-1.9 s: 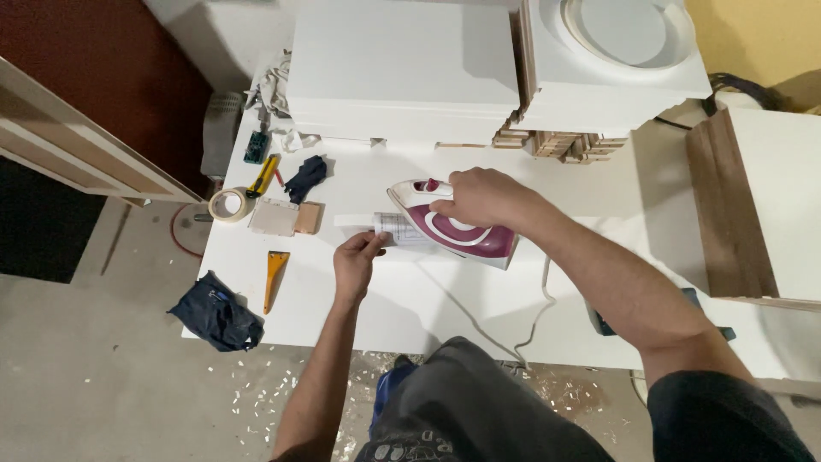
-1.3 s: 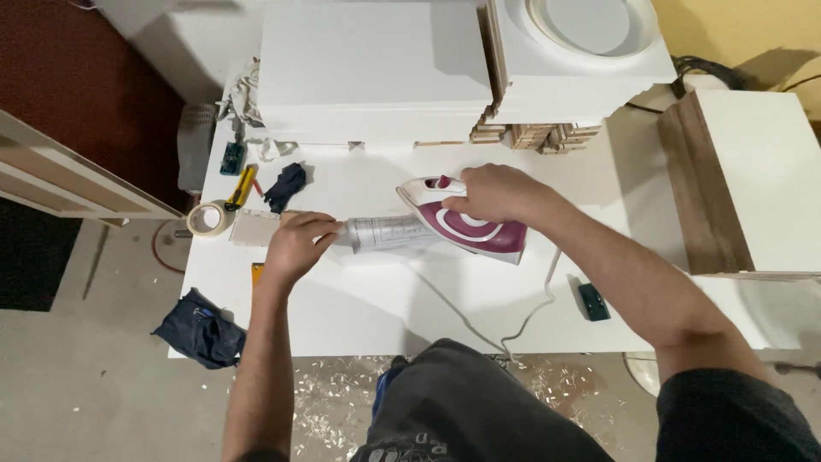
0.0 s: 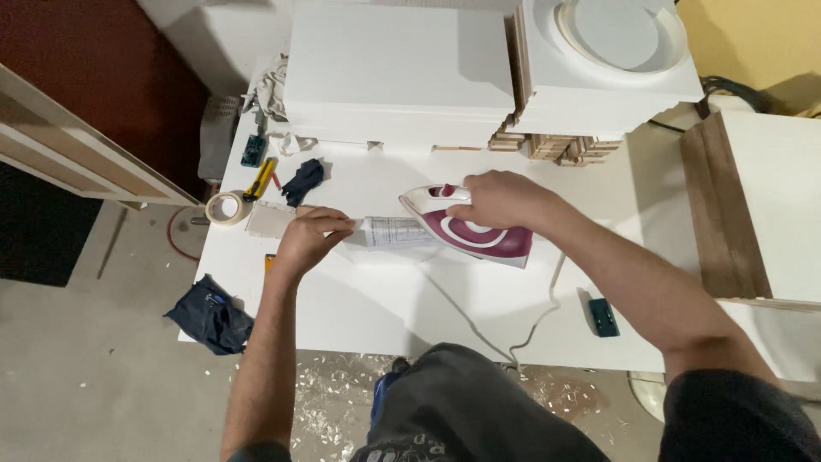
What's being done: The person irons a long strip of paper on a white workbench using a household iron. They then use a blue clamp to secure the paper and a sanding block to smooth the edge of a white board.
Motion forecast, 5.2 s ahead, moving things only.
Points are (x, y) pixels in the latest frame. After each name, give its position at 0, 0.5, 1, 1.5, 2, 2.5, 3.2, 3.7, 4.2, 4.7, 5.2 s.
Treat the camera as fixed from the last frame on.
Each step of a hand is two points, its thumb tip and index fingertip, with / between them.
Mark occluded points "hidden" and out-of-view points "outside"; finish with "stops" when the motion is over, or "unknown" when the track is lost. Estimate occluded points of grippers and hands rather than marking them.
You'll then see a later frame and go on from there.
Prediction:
purple and white iron: (471, 225) (449, 226) (484, 224) (437, 223) (393, 225) (367, 225) (363, 225) (362, 225) (361, 224) (391, 224) (427, 221)
folded paper sheet: (398, 234) (398, 234) (398, 234) (381, 232) (338, 235) (333, 247) (327, 246) (327, 245) (329, 245) (349, 241) (376, 237)
long white board: (449, 253) (450, 260) (490, 249) stops
left hand: (349, 232)/(353, 227) (349, 234)/(353, 227) (347, 231)/(345, 217) (375, 237)/(371, 243) (338, 239)/(338, 241) (332, 242)/(336, 239) (332, 242)/(336, 239) (332, 244)/(336, 240) (336, 242)/(336, 243) (362, 243)/(362, 243) (380, 241)/(378, 241)
right hand: (448, 208)/(474, 198) (426, 213)/(453, 201) (462, 211)/(489, 201) (415, 211)/(442, 197) (368, 213)/(395, 200) (341, 214)/(365, 199) (337, 215)/(359, 199) (336, 215)/(359, 199) (338, 215)/(360, 199) (369, 215)/(391, 201) (405, 213)/(426, 198)

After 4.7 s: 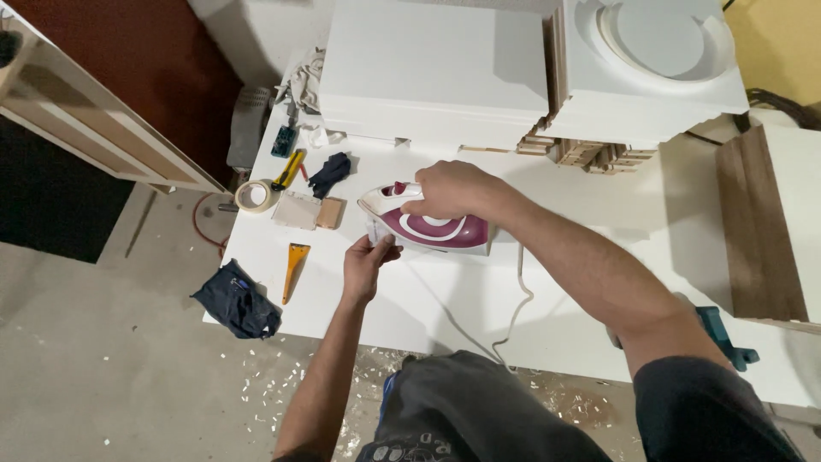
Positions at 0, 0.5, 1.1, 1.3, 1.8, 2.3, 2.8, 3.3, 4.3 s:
purple and white iron: (427, 218) (465, 218) (500, 221) (516, 222) (537, 225) (569, 225) (604, 225) (644, 230) (708, 237)
folded paper sheet: (382, 234) (402, 232) (418, 230) (426, 230) (432, 229) (448, 231) (468, 235) (490, 237) (500, 239)
left hand: (392, 237)/(391, 237) (410, 236)/(408, 236) (436, 237)/(430, 236) (446, 239)/(439, 237) (460, 238)/(453, 238) (483, 237)/(474, 238) (508, 239)/(497, 239) (532, 243)/(522, 242) (518, 249)/(504, 247)
right hand: (407, 208)/(428, 196) (443, 208)/(463, 195) (477, 211)/(494, 197) (492, 211)/(509, 199) (513, 213)/(529, 199) (543, 212)/(556, 201) (574, 212)/(587, 202) (615, 217)/(625, 206) (677, 222)/(686, 211)

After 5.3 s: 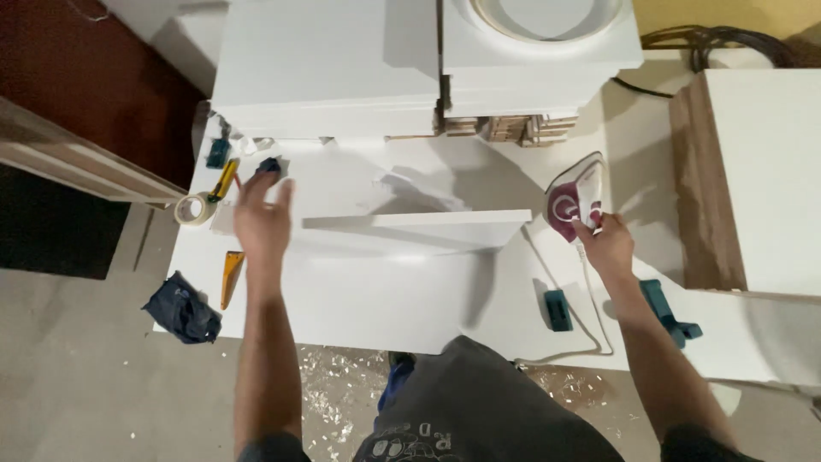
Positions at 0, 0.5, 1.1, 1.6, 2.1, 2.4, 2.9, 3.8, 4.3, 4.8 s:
purple and white iron: (576, 199) (563, 195) stops
long white board: (417, 231) (417, 231) (417, 231) (417, 231) (385, 238) (390, 238) (419, 241) (433, 237) (400, 241) (385, 240)
small wooden sanding block: (260, 214) (260, 214) (229, 227) (434, 276) (520, 213) (482, 211) (328, 221) (253, 230) (357, 230) (485, 223)
left hand: (284, 183)/(273, 179) (259, 233)/(254, 228) (249, 237)/(233, 237) (372, 302)/(344, 276) (291, 237)/(264, 214) (297, 241)/(272, 222) (309, 242)/(286, 226) (314, 243)/(296, 226) (303, 242)/(284, 225) (293, 239)/(270, 226)
right hand: (575, 221)/(597, 226) (561, 223)/(572, 224) (440, 294)/(443, 297) (424, 300)/(429, 257) (515, 226)/(529, 203) (479, 232)/(492, 207) (318, 240)/(338, 212) (257, 244)/(257, 212) (360, 241)/(361, 211) (481, 238)/(490, 205)

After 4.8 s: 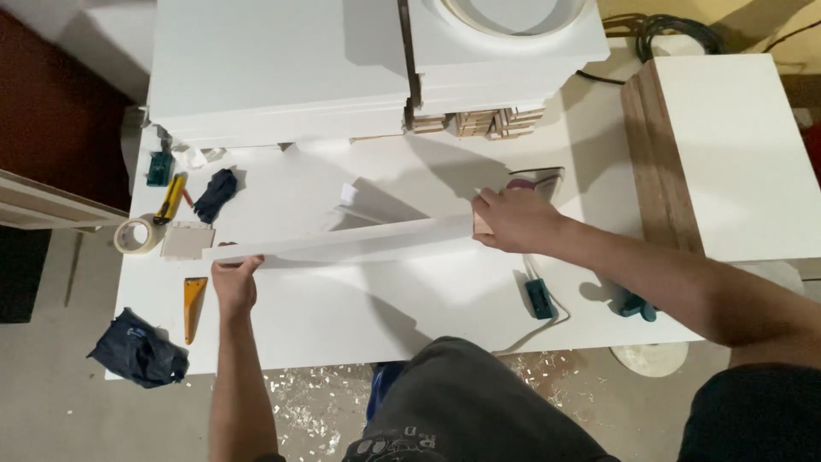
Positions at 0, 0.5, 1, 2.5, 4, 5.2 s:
small wooden sanding block: (481, 222) (517, 211) (413, 228) (440, 215) (561, 273) (561, 273)
teal clamp-like end trimmer: (638, 307) (638, 307) (638, 307) (638, 307) (645, 295) (190, 286)
left hand: (272, 256)/(244, 245) (263, 261)/(238, 246) (279, 261)/(253, 243) (276, 262)/(244, 243) (249, 256)/(233, 253) (234, 267)/(227, 259)
right hand: (478, 237)/(483, 203) (516, 229)/(522, 195) (409, 245)/(414, 217) (431, 234)/(437, 203) (650, 272)/(647, 278) (235, 287)/(227, 267)

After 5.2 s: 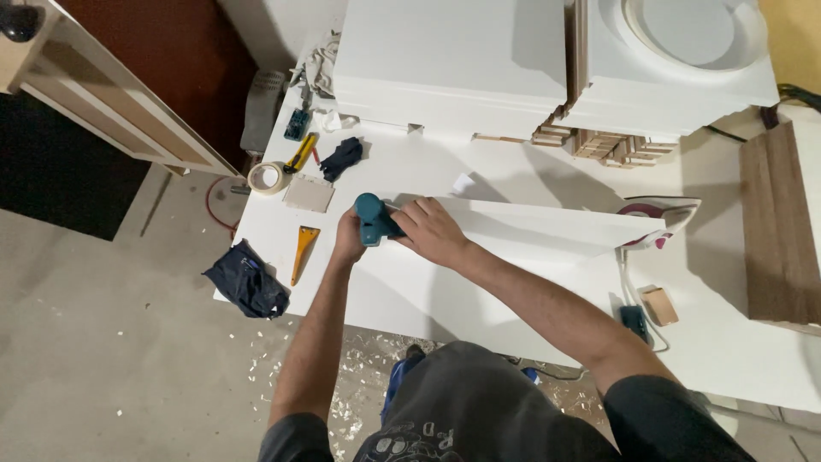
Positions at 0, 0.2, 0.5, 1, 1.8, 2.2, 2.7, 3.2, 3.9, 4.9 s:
long white board: (513, 231) (511, 232) (510, 235) (513, 234) (516, 229) (521, 229) (507, 227) (504, 223) (521, 225) (496, 220)
teal clamp-like end trimmer: (377, 219) (372, 212) (371, 204) (375, 199) (375, 197) (327, 359) (385, 364) (506, 292) (657, 189) (670, 215)
left hand: (378, 221)/(377, 212) (374, 222)/(376, 215) (378, 224)/(380, 211) (361, 210)/(365, 201) (378, 189)/(364, 197) (305, 352)/(324, 322) (393, 363)/(384, 333) (514, 311)/(499, 311) (639, 203)/(609, 200) (650, 232)/(631, 207)
right hand: (393, 235)/(393, 215) (389, 230)/(388, 208) (390, 223)/(390, 201) (395, 219)/(409, 209) (386, 225)/(403, 200) (399, 221)/(402, 193) (487, 215)/(484, 203) (629, 233)/(638, 215) (621, 237)/(624, 235) (620, 235)/(625, 233)

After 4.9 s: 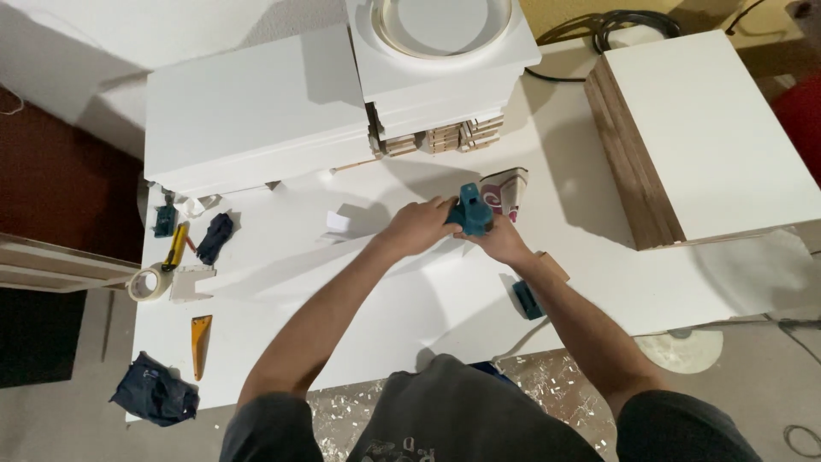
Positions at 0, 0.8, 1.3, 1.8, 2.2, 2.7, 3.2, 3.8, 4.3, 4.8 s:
long white board: (336, 263) (342, 259) (336, 259) (340, 265) (356, 295) (373, 342) (369, 335) stops
teal clamp-like end trimmer: (470, 210) (474, 206) (552, 221) (616, 280) (617, 282) (611, 285) (611, 285) (611, 285) (611, 285) hidden
small teal edge trimmer: (527, 299) (527, 299) (527, 299) (527, 299) (527, 299) (527, 299) (527, 299) (527, 299) (513, 314) (399, 437)
left hand: (466, 229)/(452, 207) (456, 227)/(450, 201) (458, 237)/(444, 173) (429, 244)/(436, 211) (335, 306)/(344, 292) (379, 370)/(374, 363) (378, 393)/(372, 361) (381, 362)/(383, 321) (381, 359)/(383, 321) (370, 370)/(381, 334)
right hand: (460, 234)/(467, 228) (470, 202)/(469, 201) (549, 226)/(532, 209) (625, 277)/(631, 290) (629, 289)/(635, 290) (436, 368)/(424, 361) (417, 379)/(418, 386) (464, 376)/(468, 389) (502, 313)/(523, 300) (403, 428)/(415, 422)

